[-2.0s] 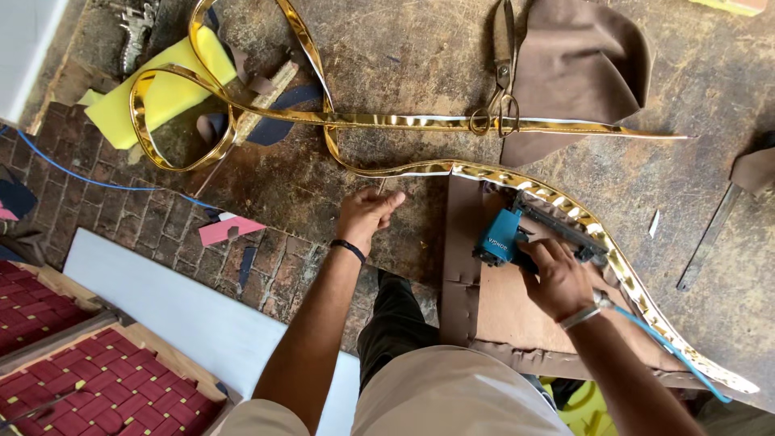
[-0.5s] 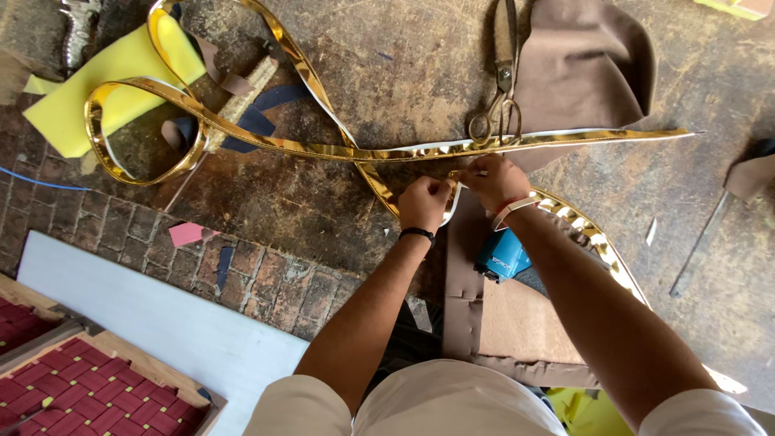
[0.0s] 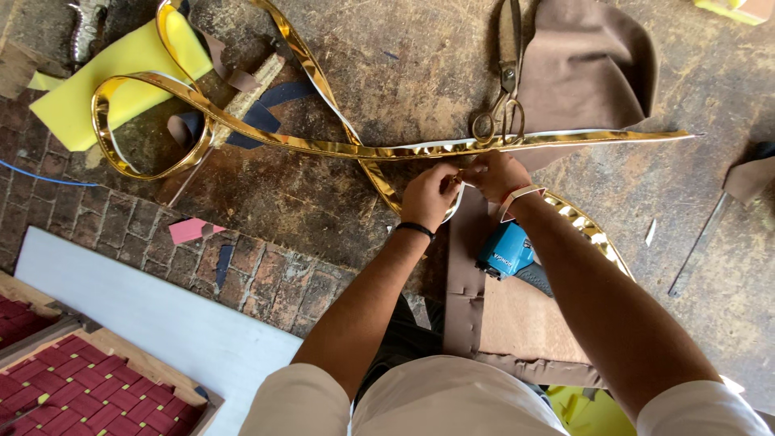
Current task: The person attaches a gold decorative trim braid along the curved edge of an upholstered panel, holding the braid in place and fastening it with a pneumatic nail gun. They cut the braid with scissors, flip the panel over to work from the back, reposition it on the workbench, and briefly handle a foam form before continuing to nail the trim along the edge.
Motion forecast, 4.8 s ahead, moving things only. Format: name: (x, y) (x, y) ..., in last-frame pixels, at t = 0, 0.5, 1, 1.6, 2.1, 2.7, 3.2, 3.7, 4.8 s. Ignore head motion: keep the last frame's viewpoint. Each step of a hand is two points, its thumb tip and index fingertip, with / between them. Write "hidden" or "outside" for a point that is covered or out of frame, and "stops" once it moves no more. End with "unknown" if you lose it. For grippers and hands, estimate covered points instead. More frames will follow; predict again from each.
blue pneumatic nail gun: (513, 254) (523, 250) (536, 173) (528, 163) (517, 168) (508, 168) (500, 170) (498, 186) (501, 210)
gold trim strip: (357, 150) (357, 151) (368, 152) (366, 159) (369, 162) (378, 165) (377, 170) (376, 172) (365, 182)
brown tufted panel with gold edging: (533, 309) (533, 309) (533, 309) (533, 309) (533, 309) (533, 309) (533, 309) (533, 309) (539, 293)
left hand: (460, 183)/(453, 170) (463, 180)/(453, 191) (469, 188)/(452, 172) (473, 179)/(467, 173) (470, 179)/(464, 177) (464, 199)/(454, 210) (468, 198)/(457, 206) (467, 214)/(453, 211) (460, 229)/(444, 226)
right hand: (453, 172)/(466, 168) (527, 284)/(553, 258) (549, 203)/(565, 191) (543, 193)/(552, 181) (536, 196)/(543, 184) (526, 196)/(538, 187) (515, 201)/(527, 193) (521, 211)/(534, 207) (516, 237)/(530, 222)

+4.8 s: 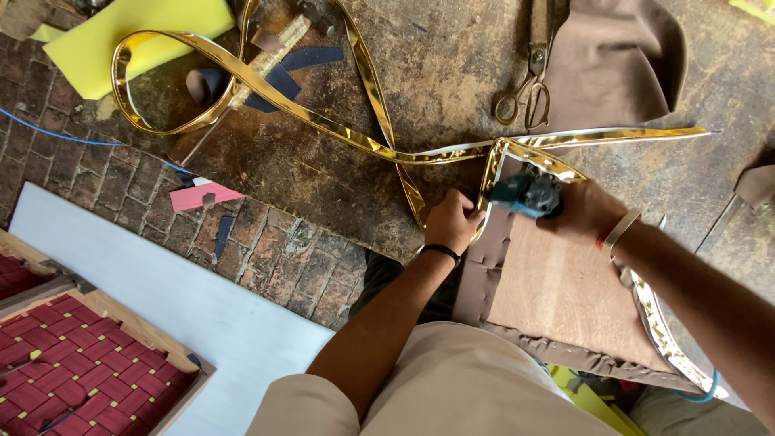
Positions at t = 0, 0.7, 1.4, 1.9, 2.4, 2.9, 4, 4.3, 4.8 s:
blue pneumatic nail gun: (530, 194) (533, 190) (521, 221) (529, 220) (515, 231) (503, 236) (496, 266) (495, 290) (493, 315)
gold trim strip: (394, 155) (384, 155) (383, 156) (359, 144) (359, 144) (347, 156) (333, 162) stops
brown tufted panel with gold edging: (557, 279) (554, 264) (557, 266) (558, 256) (559, 254) (555, 230) (562, 221) (564, 236) (566, 243)
left hand: (484, 209)/(468, 206) (473, 220)/(462, 224) (470, 244)/(464, 237) (467, 239)/(451, 239) (471, 240)/(455, 241) (455, 264)/(443, 267) (447, 283)/(443, 290) (456, 292)/(447, 289) (461, 293)/(457, 286)
right hand: (542, 221)/(556, 208) (540, 219)/(547, 187) (531, 249)/(541, 236) (536, 245)/(550, 241) (523, 254)/(536, 245) (515, 256)/(527, 249) (511, 286)/(519, 265) (511, 310)/(519, 288) (509, 331)/(525, 314)

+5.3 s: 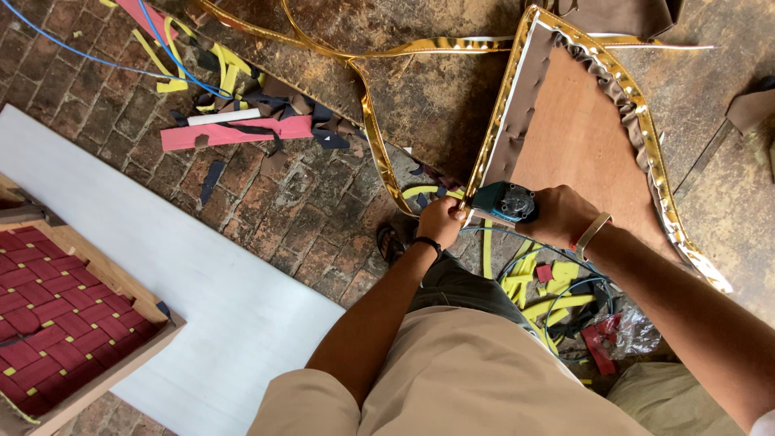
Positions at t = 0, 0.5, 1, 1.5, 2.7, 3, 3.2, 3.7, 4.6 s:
blue pneumatic nail gun: (505, 203) (588, 173) (581, 172) stops
gold trim strip: (354, 61) (353, 63) (333, 75) (329, 78) (339, 64) (340, 64) (341, 66) (341, 64) (365, 58)
brown tufted panel with gold edging: (569, 151) (564, 142) (553, 144) (537, 131) (550, 111) stops
large brass-handled scissors: outside outside outside outside (471, 188) (470, 189) (466, 188) (458, 183) (494, 80)
left hand: (463, 209)/(460, 205) (452, 178)/(447, 169) (460, 143)/(451, 142) (443, 177)/(430, 193) (435, 187)/(436, 192) (436, 188)/(436, 194) (436, 189)/(437, 194) (435, 191)/(436, 200) (379, 43)/(378, 54)
right hand: (517, 227)/(530, 215) (561, 209)/(576, 171) (576, 5)/outside outside (494, 211)/(510, 221) (489, 212)/(513, 220) (482, 215)/(491, 223) (484, 207)/(508, 218) (505, 112)/(512, 128)

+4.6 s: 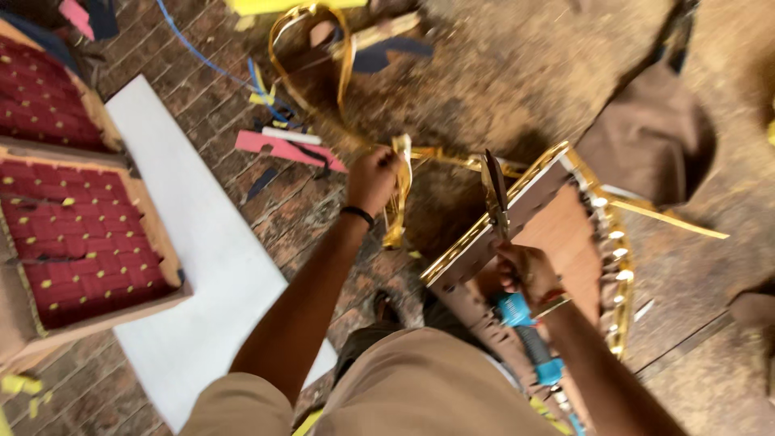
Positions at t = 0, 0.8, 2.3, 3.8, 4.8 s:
blue pneumatic nail gun: (528, 333) (528, 333) outside outside outside
gold trim strip: (397, 155) (426, 173) (415, 151) stops
brown tufted panel with gold edging: (551, 248) (551, 248) (673, 137) (575, 308) (578, 328)
large brass-handled scissors: (498, 212) (549, 134) hidden (544, 104) (544, 104)
left hand: (404, 154)/(402, 161) (479, 47)/(465, 50) outside (461, 279)/(499, 236) (484, 320)/(545, 303)
right hand: (498, 244)/(500, 259) (517, 185)/(529, 178) (649, 435)/outside (575, 381)/(625, 391) (536, 370)/(572, 373)

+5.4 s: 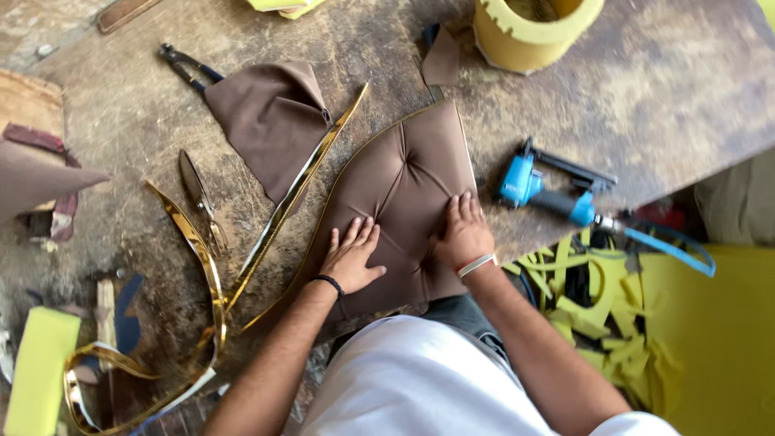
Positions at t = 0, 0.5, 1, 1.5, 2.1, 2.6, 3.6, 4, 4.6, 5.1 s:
brown tufted panel with gold edging: (400, 212) (390, 209) (374, 200) (248, 292) outside outside outside outside outside outside
left hand: (382, 271)/(375, 224) (359, 242)/(304, 216) (324, 244)/(307, 236) (247, 314)/(221, 324) outside outside outside outside outside/(143, 435) outside
right hand: (433, 237)/(458, 194) (432, 197)/(461, 158) (439, 131)/(446, 143) (307, 181)/(306, 176) outside outside outside outside (81, 390)/(86, 371) (25, 413)/(33, 406)

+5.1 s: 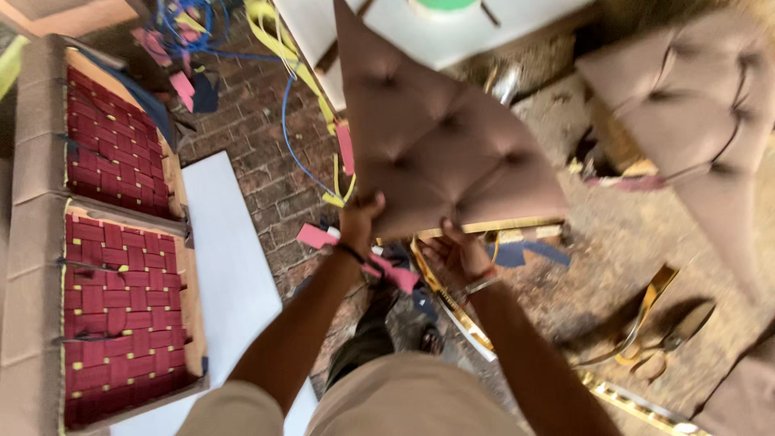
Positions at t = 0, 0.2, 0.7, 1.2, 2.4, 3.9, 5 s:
gold trim strip: (587, 378) (587, 378) (587, 378) (532, 366) (472, 303) (472, 303) (452, 334)
brown tufted panel with gold edging: (436, 139) (402, 105) (393, 80) (427, 108) stops
brown tufted panel: (693, 121) (693, 121) (693, 121) (747, 126) outside outside outside
left hand: (382, 195)/(383, 189) (346, 141)/(348, 139) (334, 104)/(317, 92) (501, 231)/(504, 226) outside outside outside
right hand: (445, 224)/(438, 216) (455, 229)/(445, 224) (557, 285)/(551, 281) (690, 282)/(745, 270) outside outside (636, 424)/(622, 410)

